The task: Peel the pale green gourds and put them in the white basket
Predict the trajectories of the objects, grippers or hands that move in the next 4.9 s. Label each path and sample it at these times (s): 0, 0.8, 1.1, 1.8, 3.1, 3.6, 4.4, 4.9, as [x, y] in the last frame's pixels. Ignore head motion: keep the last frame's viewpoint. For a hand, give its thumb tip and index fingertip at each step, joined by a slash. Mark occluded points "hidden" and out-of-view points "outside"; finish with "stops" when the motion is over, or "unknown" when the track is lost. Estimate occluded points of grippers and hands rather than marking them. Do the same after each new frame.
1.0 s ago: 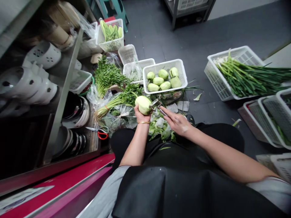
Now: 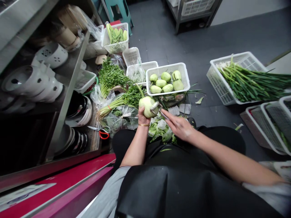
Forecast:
pale green gourd with stem: [147, 107] [151, 110] [150, 109] [150, 108] [148, 106] [156, 109] [154, 110] [150, 108]
metal vegetable peeler: [159, 109] [156, 103] [158, 107] [172, 128] [164, 127] [165, 118] [169, 109] [176, 122]
left hand: [143, 105]/[144, 99] [145, 106]/[150, 102] [147, 106]/[148, 101] [147, 105]/[146, 102] [141, 103]/[146, 99] [152, 107]/[152, 101] [146, 106]/[152, 102] [142, 106]/[147, 101]
right hand: [166, 122]/[160, 111] [162, 109]/[157, 100] [165, 119]/[160, 109] [178, 134]/[171, 124] [169, 131]/[163, 121] [171, 125]/[167, 115] [177, 117]/[171, 107] [181, 130]/[175, 121]

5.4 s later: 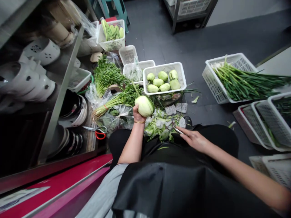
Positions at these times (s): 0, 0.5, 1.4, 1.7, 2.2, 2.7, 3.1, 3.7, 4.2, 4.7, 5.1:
pale green gourd with stem: [145, 106] [142, 107] [144, 108] [141, 103] [148, 111] [146, 109] [143, 106] [148, 108] [147, 107] stops
metal vegetable peeler: [174, 128] [174, 133] [157, 109] [170, 117] [159, 109] [166, 130] [167, 119] [170, 132] [170, 134] [168, 133] [169, 127]
left hand: [137, 106]/[141, 101] [134, 106]/[141, 99] [139, 105]/[143, 101] [133, 104]/[140, 98] [144, 109]/[144, 101] [143, 108]/[141, 101] [136, 106]/[144, 101] [143, 108]/[146, 102] stops
right hand: [181, 136]/[174, 129] [178, 138]/[172, 132] [164, 121]/[161, 111] [173, 127]/[169, 118] [165, 121]/[160, 112] [169, 128]/[163, 118] [171, 126]/[165, 117] [175, 132]/[169, 125] [175, 135]/[169, 127] [171, 131]/[166, 124] [171, 128]/[165, 119]

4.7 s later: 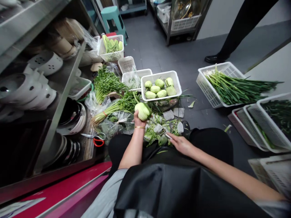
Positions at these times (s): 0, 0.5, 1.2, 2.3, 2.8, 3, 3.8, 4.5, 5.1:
pale green gourd with stem: [143, 111] [143, 110] [144, 109] [149, 112] [155, 110] [161, 115] [147, 109] [144, 109] [142, 111]
metal vegetable peeler: [165, 134] [165, 129] [152, 110] [159, 111] [168, 111] [171, 113] [150, 107] [145, 107] [151, 116]
left hand: [138, 109]/[143, 105] [140, 109]/[140, 103] [137, 107]/[142, 102] [144, 110]/[145, 104] [151, 113]/[150, 105] [158, 116]/[152, 108] [137, 96]/[141, 102] [133, 92]/[138, 102] [130, 92]/[134, 102]
right hand: [168, 133]/[163, 126] [167, 129]/[162, 121] [161, 121]/[157, 111] [162, 121]/[158, 110] [166, 111]/[163, 115] [170, 110]/[166, 119] [157, 114]/[151, 105] [153, 115]/[147, 109] [158, 123]/[153, 116]

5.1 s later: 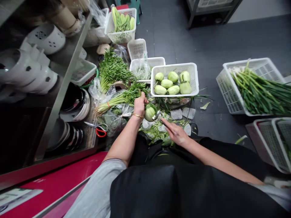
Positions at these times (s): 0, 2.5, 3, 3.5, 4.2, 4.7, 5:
pale green gourd with stem: [151, 113] [154, 107] [153, 115] [160, 116] [157, 112] stops
metal vegetable peeler: [160, 119] [171, 126] [163, 103] [168, 110] [172, 133] [173, 140] [165, 104]
left hand: [139, 89]/[143, 101] [147, 101]/[151, 96] [146, 114]/[151, 104] [156, 113]/[160, 107] [151, 109]/[154, 104] [149, 108]/[152, 102] [152, 110]/[153, 103]
right hand: [167, 129]/[162, 120] [176, 137]/[174, 123] [171, 114]/[165, 99] [173, 120]/[168, 106] [177, 137]/[171, 125] [178, 140]/[171, 128] [171, 117]/[166, 105]

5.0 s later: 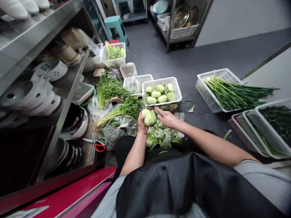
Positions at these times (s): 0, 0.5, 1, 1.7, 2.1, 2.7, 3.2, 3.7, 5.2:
pale green gourd with stem: [149, 117] [144, 116] [144, 117] [146, 115] [146, 116] [146, 116] [147, 116] [156, 121] [141, 107]
metal vegetable peeler: [154, 110] [151, 116] [150, 113] [162, 121] [155, 126] [153, 107] [154, 107] [159, 112] [157, 111]
left hand: [145, 116]/[145, 111] [136, 115]/[143, 111] [138, 115]/[142, 109] [141, 115]/[141, 110] [141, 115]/[141, 111] [140, 115]/[147, 110] [141, 117]/[147, 110] [151, 119]/[155, 112] [134, 107]/[138, 102]
right hand: [160, 119]/[155, 110] [158, 122]/[152, 113] [156, 122]/[151, 114] [166, 129]/[161, 121] [160, 130]/[154, 122] [157, 113]/[152, 105] [162, 114]/[156, 106] [165, 115]/[159, 108] [163, 126]/[158, 116]

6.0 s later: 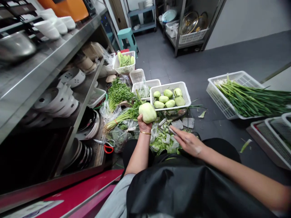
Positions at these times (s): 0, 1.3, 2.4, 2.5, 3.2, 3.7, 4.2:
pale green gourd with stem: [147, 113] [191, 110] [165, 100] [163, 99] [157, 105] [159, 98] [164, 97]
metal vegetable peeler: hidden [237, 113] hidden hidden [188, 123] [188, 121] [191, 122]
left hand: [141, 114]/[145, 107] [193, 108]/[192, 104] unknown

